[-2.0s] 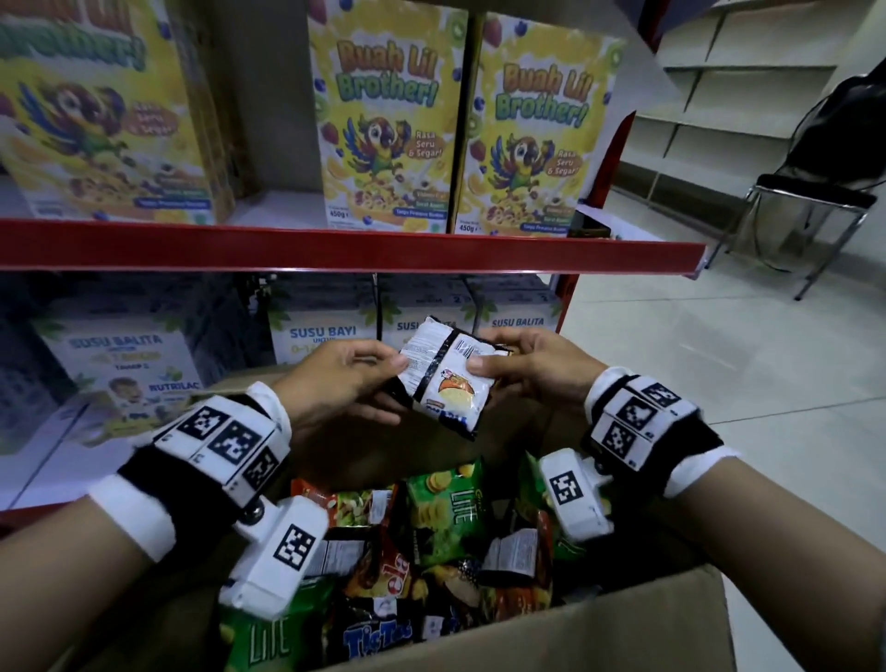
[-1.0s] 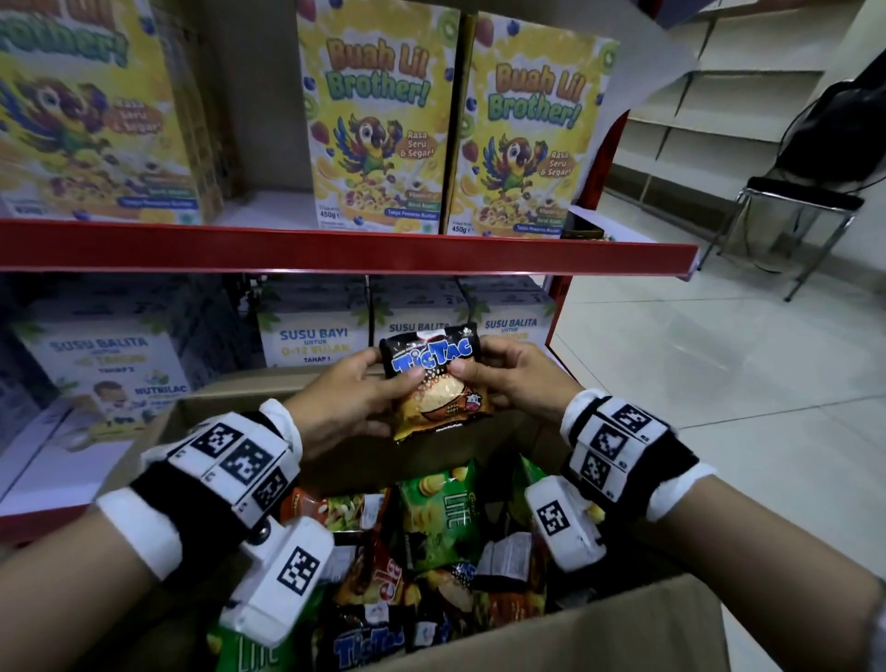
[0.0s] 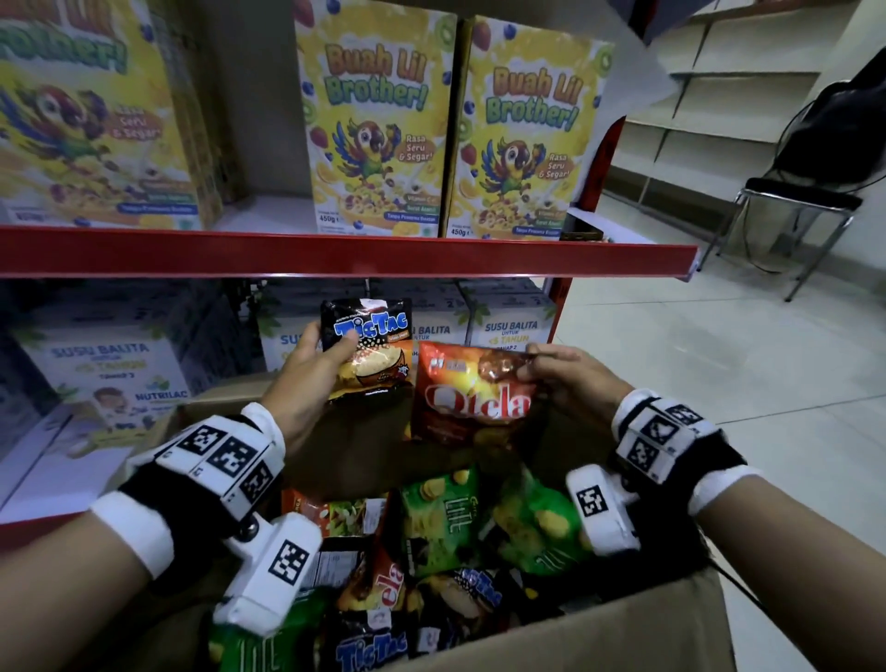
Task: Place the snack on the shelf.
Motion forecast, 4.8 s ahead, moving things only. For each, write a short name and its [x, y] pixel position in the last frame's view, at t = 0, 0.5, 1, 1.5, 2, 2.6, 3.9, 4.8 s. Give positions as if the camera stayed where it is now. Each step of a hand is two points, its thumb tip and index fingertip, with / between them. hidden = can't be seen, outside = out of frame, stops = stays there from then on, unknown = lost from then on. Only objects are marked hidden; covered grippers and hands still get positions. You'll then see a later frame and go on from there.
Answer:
black TicTac snack bag: [367, 346] [357, 309] [307, 320] [286, 321] [313, 333] [327, 325] [198, 315] [82, 4]
red Qtela chips bag: [473, 396] [434, 375] [390, 356] [370, 351] [377, 361] [366, 335] [291, 318] [250, 46]
green Chitato Lite chips bag: [537, 527] [537, 527] [537, 527] [447, 529] [467, 383] [453, 363] [430, 333] [453, 15]
left hand: [355, 329]/[346, 319] [397, 326]/[370, 307] [381, 336]/[323, 302] [362, 340]/[325, 314] [379, 356]/[337, 327] [416, 375]/[369, 329] [295, 307]/[235, 312] outside/[185, 98]
right hand: [511, 382]/[509, 379] [472, 339]/[461, 324] [464, 398]/[459, 421] [459, 538]/[451, 507] [507, 409]/[487, 375] [504, 348]/[497, 314] [446, 340]/[474, 348] [480, 15]/[493, 129]

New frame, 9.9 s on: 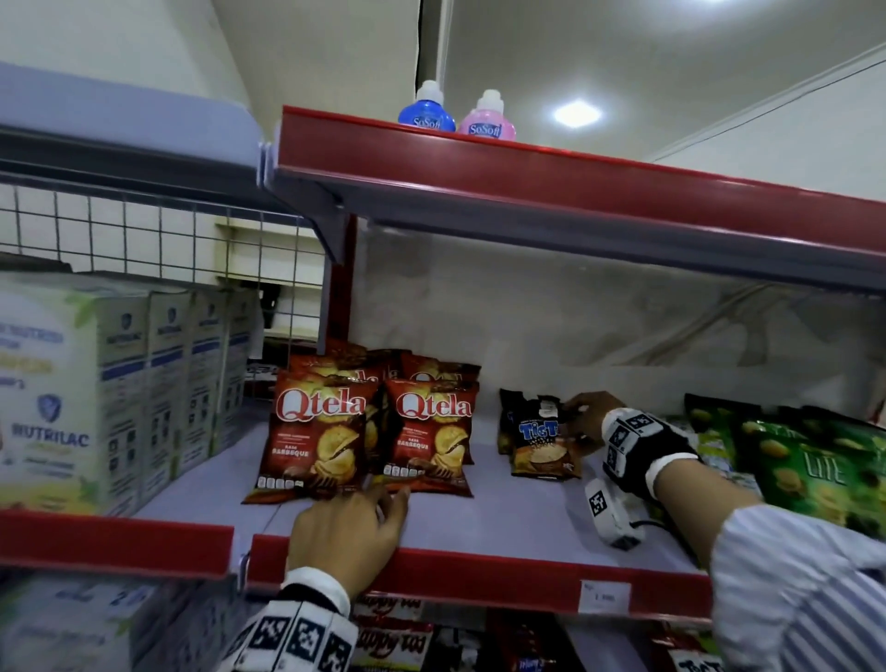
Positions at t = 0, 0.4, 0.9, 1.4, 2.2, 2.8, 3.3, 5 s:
left hand: [405, 490]/[380, 506] [410, 497]/[390, 508] [405, 501]/[397, 508] outside outside outside outside outside
right hand: [563, 435]/[562, 414] [562, 401]/[573, 366] [610, 452]/[605, 445] outside outside outside outside outside

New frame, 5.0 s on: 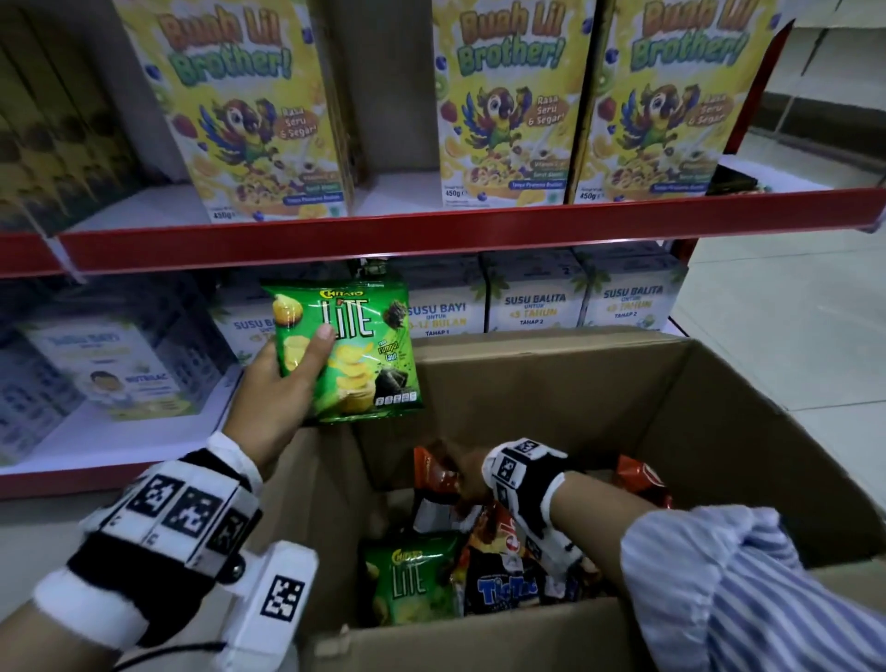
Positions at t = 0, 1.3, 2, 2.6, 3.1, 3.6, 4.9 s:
green Chitato Lite chips bag: [346, 352] [369, 337] [316, 295] [284, 310] [273, 310] [284, 303] [313, 306]
red Qtela chips bag: [438, 474] [400, 251] [429, 328] [389, 347] [380, 347] [388, 334] [410, 334]
black TicTac snack bag: [501, 587] [501, 587] [501, 587] [501, 587] [500, 553] [530, 288] [481, 313]
left hand: [328, 324]/[336, 331] [383, 295]/[400, 277] [414, 331]/[375, 284] [374, 335]/[337, 299] [364, 340]/[322, 300] [384, 325]/[320, 288] [386, 321]/[346, 292]
right hand: [453, 501]/[440, 464] [407, 295]/[415, 225] [455, 296]/[460, 296] unknown

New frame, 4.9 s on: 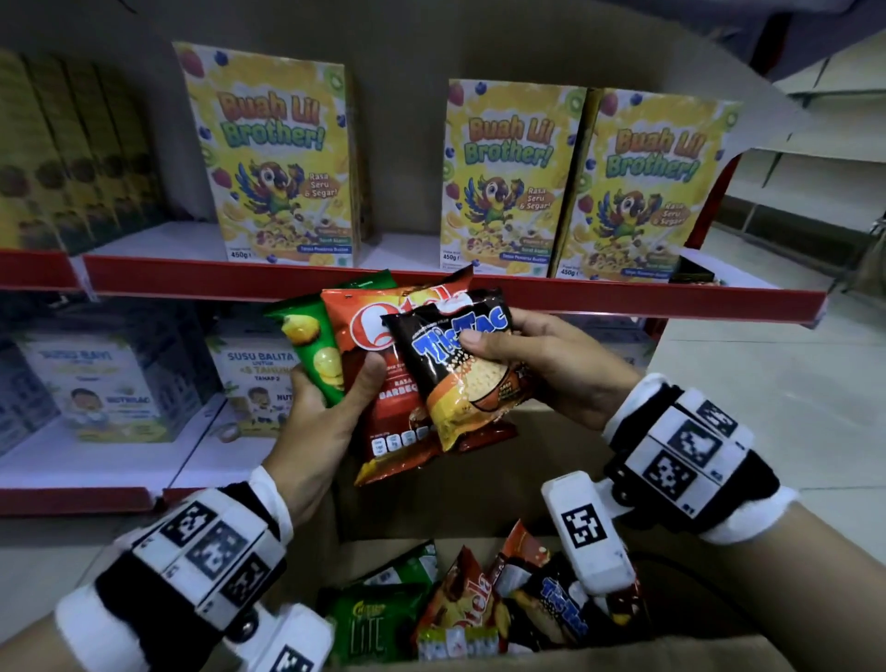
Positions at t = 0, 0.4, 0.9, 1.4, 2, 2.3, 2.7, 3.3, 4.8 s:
green Chitato Lite chips bag: [316, 344] [330, 336] [282, 270] [229, 120] hidden hidden hidden hidden hidden
red Qtela chips bag: [399, 377] [443, 336] [369, 247] [358, 31] hidden hidden hidden hidden outside
black TicTac snack bag: [464, 363] [500, 316] [414, 223] outside hidden hidden hidden outside hidden
left hand: [381, 362]/[344, 334] [356, 349]/[328, 324] [318, 286]/[276, 275] [272, 102]/[221, 107] unknown
right hand: [468, 343]/[448, 331] [502, 300]/[503, 301] [433, 245]/[435, 243] outside/[438, 20] unknown

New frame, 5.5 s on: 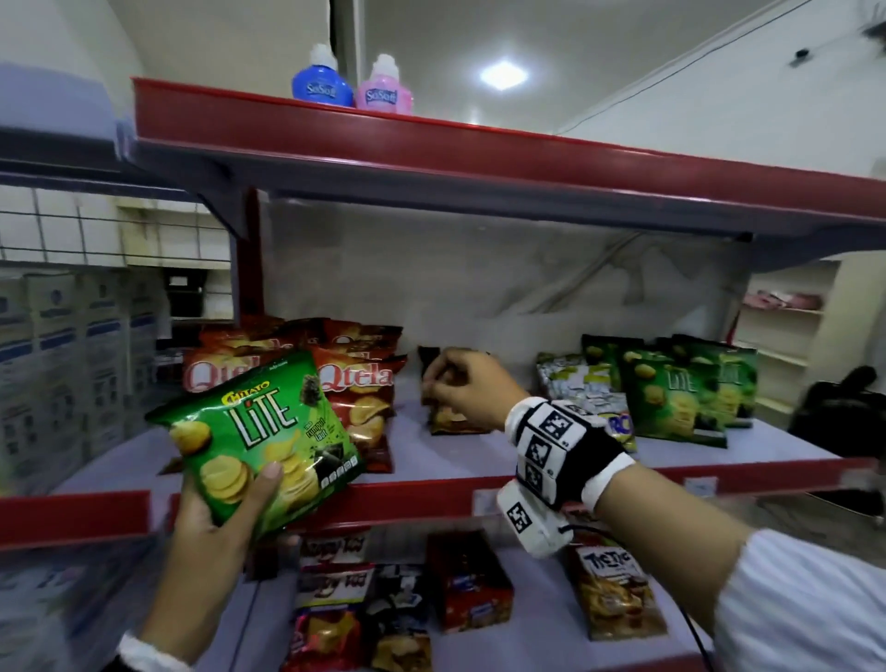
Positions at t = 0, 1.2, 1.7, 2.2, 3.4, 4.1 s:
green Chitato Lite chips bag: [263, 441] [766, 390] [734, 402] [732, 401] [732, 401] hidden
left hand: [277, 471]/[261, 441] [704, 423]/[653, 369] unknown
right hand: [431, 388]/[431, 376] [787, 391]/[793, 374] [756, 401]/[762, 389] [769, 391]/[785, 376] outside/[630, 671] outside

